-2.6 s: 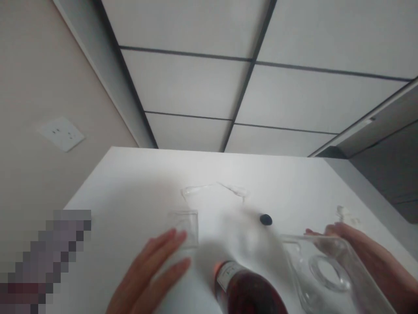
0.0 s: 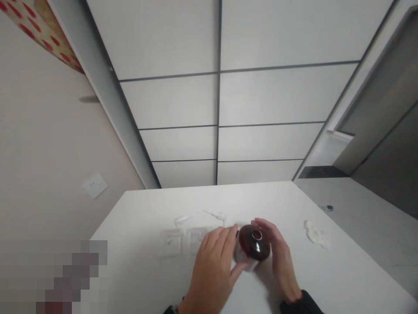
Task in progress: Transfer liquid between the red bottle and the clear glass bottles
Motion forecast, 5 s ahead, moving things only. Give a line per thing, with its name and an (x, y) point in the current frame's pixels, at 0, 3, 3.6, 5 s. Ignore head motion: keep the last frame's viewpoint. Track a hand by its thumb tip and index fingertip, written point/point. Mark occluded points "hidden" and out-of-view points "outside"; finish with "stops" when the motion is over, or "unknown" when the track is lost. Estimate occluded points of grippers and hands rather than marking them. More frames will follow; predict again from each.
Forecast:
dark red bottle: (251, 245) (255, 306) (259, 309) (243, 292)
clear square glass bottle: (171, 242) hidden (215, 299) (212, 294)
right hand: (271, 236)/(255, 223) outside/(251, 283) outside/(256, 292) outside/(239, 268)

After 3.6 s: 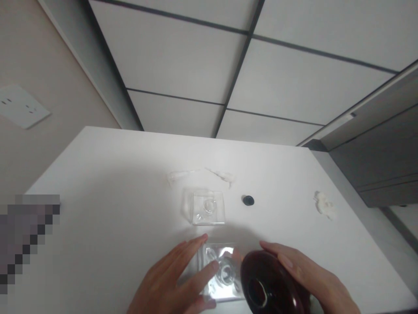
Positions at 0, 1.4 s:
dark red bottle: (276, 286) (284, 295)
left hand: (207, 296)/(214, 267) (210, 299)/(209, 259)
right hand: outside/(269, 265) outside/(276, 260)

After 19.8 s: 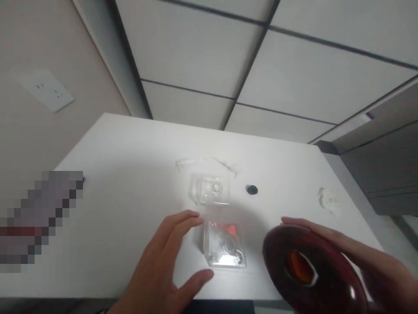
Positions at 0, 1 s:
clear square glass bottle: (223, 243) (157, 207)
left hand: (206, 256)/(201, 225) (153, 212)/(161, 181)

